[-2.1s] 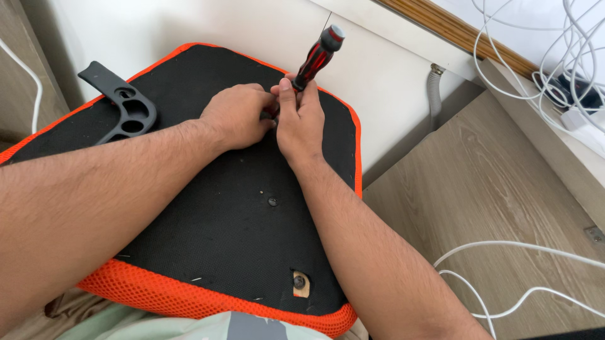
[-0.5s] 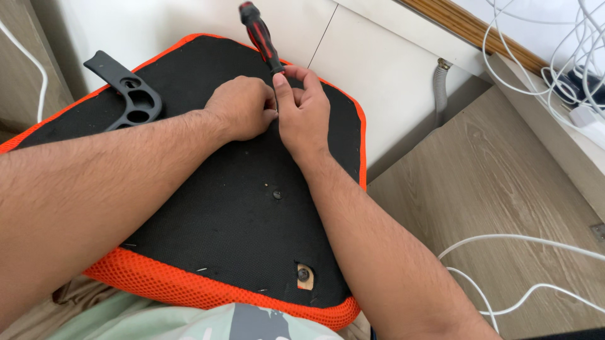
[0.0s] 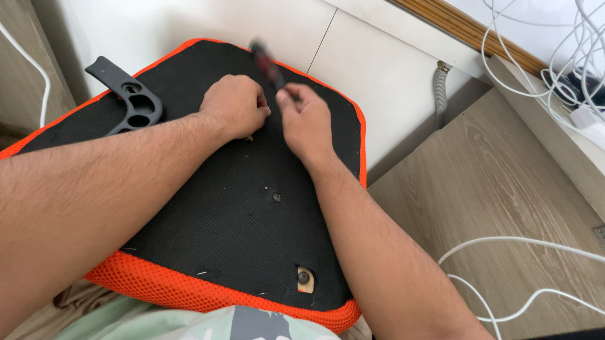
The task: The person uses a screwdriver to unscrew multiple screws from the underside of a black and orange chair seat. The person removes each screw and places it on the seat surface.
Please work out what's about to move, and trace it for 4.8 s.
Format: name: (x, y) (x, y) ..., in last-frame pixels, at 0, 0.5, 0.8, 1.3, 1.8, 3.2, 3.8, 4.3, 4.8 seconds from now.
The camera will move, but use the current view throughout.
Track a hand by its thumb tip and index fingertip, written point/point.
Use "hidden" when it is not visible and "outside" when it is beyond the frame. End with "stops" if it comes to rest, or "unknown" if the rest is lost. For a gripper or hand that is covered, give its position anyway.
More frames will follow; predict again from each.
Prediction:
red and black screwdriver: (272, 76) (270, 98) (270, 96) (269, 99) (272, 98) (270, 94) (271, 92) (296, 69) (276, 101)
right hand: (280, 93)/(282, 89) (278, 114)/(281, 100) (279, 111)/(285, 95) (278, 114)/(283, 101) (281, 113)/(283, 93) (281, 114)/(279, 90) (281, 110)/(275, 86) (301, 103)/(308, 75) (284, 118)/(285, 91)

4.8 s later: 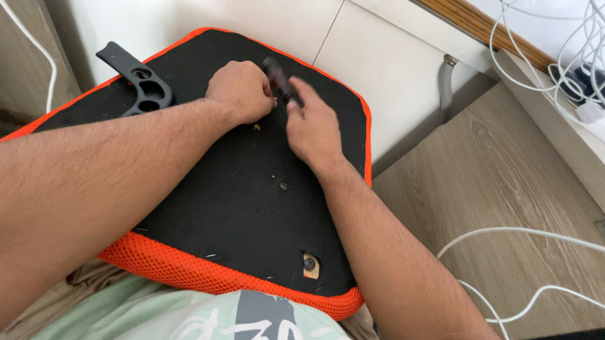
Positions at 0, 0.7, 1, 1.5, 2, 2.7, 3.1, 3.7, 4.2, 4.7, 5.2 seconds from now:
red and black screwdriver: (285, 89) (326, 46) (314, 76) (324, 58) (357, 57) (336, 32) (329, 53) stops
left hand: (272, 103)/(267, 103) (267, 104)/(265, 98) (273, 111)/(265, 89) (274, 102)/(270, 100) (273, 100)/(269, 94) stops
right hand: (292, 106)/(295, 79) (324, 79)/(348, 57) (313, 90)/(319, 84) (327, 74)/(340, 68) (343, 66)/(334, 73) (314, 31)/(320, 31) (313, 50)/(313, 55) (305, 51)/(315, 44) (305, 50)/(308, 50) (303, 49)/(315, 45) (307, 52)/(320, 43)

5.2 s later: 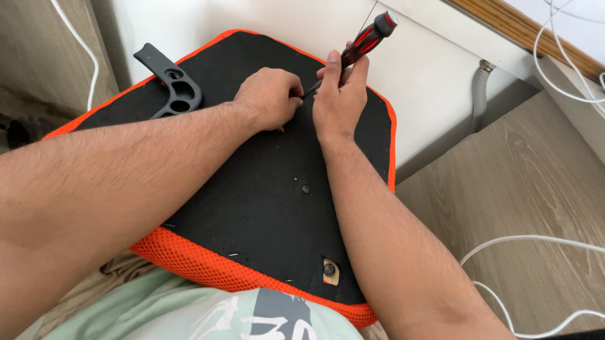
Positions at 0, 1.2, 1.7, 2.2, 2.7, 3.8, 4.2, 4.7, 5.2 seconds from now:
red and black screwdriver: (354, 53) (341, 50) (346, 50) (350, 51) (356, 55) (377, 74) (372, 71) (371, 70) (364, 62)
small black screw: (302, 97) (302, 109) (301, 108) (302, 109) (305, 109) (314, 110) (310, 101) stops
left hand: (298, 102)/(298, 97) (303, 133)/(298, 108) (301, 133)/(296, 108) (300, 133)/(295, 107) (302, 135)/(297, 108) (310, 124)/(305, 111) (305, 104)/(301, 105) stops
right hand: (335, 54)/(348, 45) (326, 52)/(327, 58) (331, 50)/(331, 54) (334, 51)/(335, 54) (342, 52)/(342, 57) (366, 67)/(361, 73) (360, 66)/(356, 70) (359, 64)/(356, 65) (347, 60)/(349, 58)

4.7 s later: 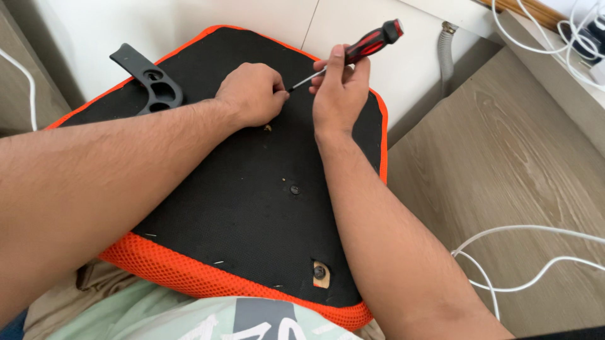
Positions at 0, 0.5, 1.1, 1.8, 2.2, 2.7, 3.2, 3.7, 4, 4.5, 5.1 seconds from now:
red and black screwdriver: (353, 54) (345, 46) (334, 43) (324, 40) (319, 36) stops
left hand: (285, 95)/(281, 97) (283, 93)/(278, 97) (281, 99)/(279, 96) (291, 95)/(282, 94) (290, 94)/(283, 94) (290, 86)/(288, 85) (291, 90)/(295, 84) (290, 89)/(292, 85) (290, 86)/(290, 82) (289, 91)/(287, 83) (285, 95)/(286, 87)
right hand: (339, 48)/(337, 50) (327, 45)/(328, 42) (315, 44)/(322, 38) (304, 47)/(304, 51) (303, 46)/(305, 44) (302, 46)/(304, 44) (302, 48)/(304, 42) (302, 49)/(306, 42) (303, 49)/(312, 47) stops

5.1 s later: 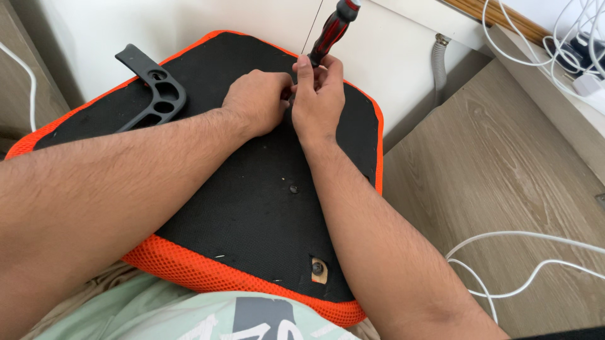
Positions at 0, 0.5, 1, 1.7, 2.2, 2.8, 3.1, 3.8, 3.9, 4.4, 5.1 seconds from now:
red and black screwdriver: (321, 47) (319, 47) (320, 48) (333, 44) (287, 83) (287, 92) (286, 92) (287, 93) (287, 92) (302, 98) (308, 87)
left hand: (284, 103)/(285, 95) (288, 100)/(285, 95) (289, 102)/(287, 96) (283, 107)/(281, 103) (284, 104)/(275, 106) stops
right hand: (303, 60)/(310, 58) (303, 61)/(312, 59) (298, 60)/(310, 58) (313, 56)/(318, 54) (287, 96)/(297, 91) (289, 103)/(295, 100) (289, 105)/(296, 101) (287, 109)/(297, 94) (289, 111)/(298, 97) (304, 120)/(311, 99) (308, 113)/(316, 90)

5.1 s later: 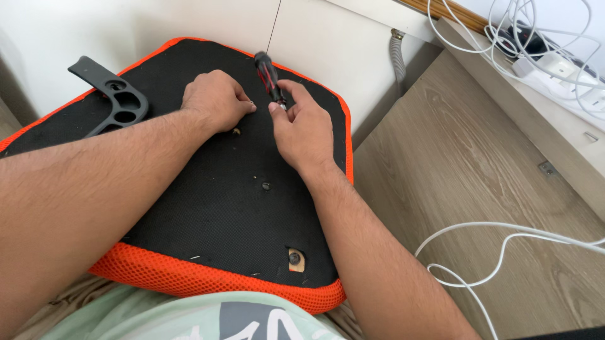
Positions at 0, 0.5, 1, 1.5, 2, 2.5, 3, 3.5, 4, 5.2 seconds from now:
red and black screwdriver: (272, 86) (274, 85) (275, 81) (275, 80) (266, 93) (262, 102) (265, 100) (267, 94) (276, 75) (319, 50)
right hand: (274, 111)/(281, 88) (276, 111)/(283, 88) (277, 108)/(287, 85) (278, 105)/(291, 86) (272, 116)/(284, 97) (270, 120)/(280, 104) (273, 119)/(282, 103) (273, 114)/(283, 100) (279, 101)/(291, 87) (311, 33)/(301, 49)

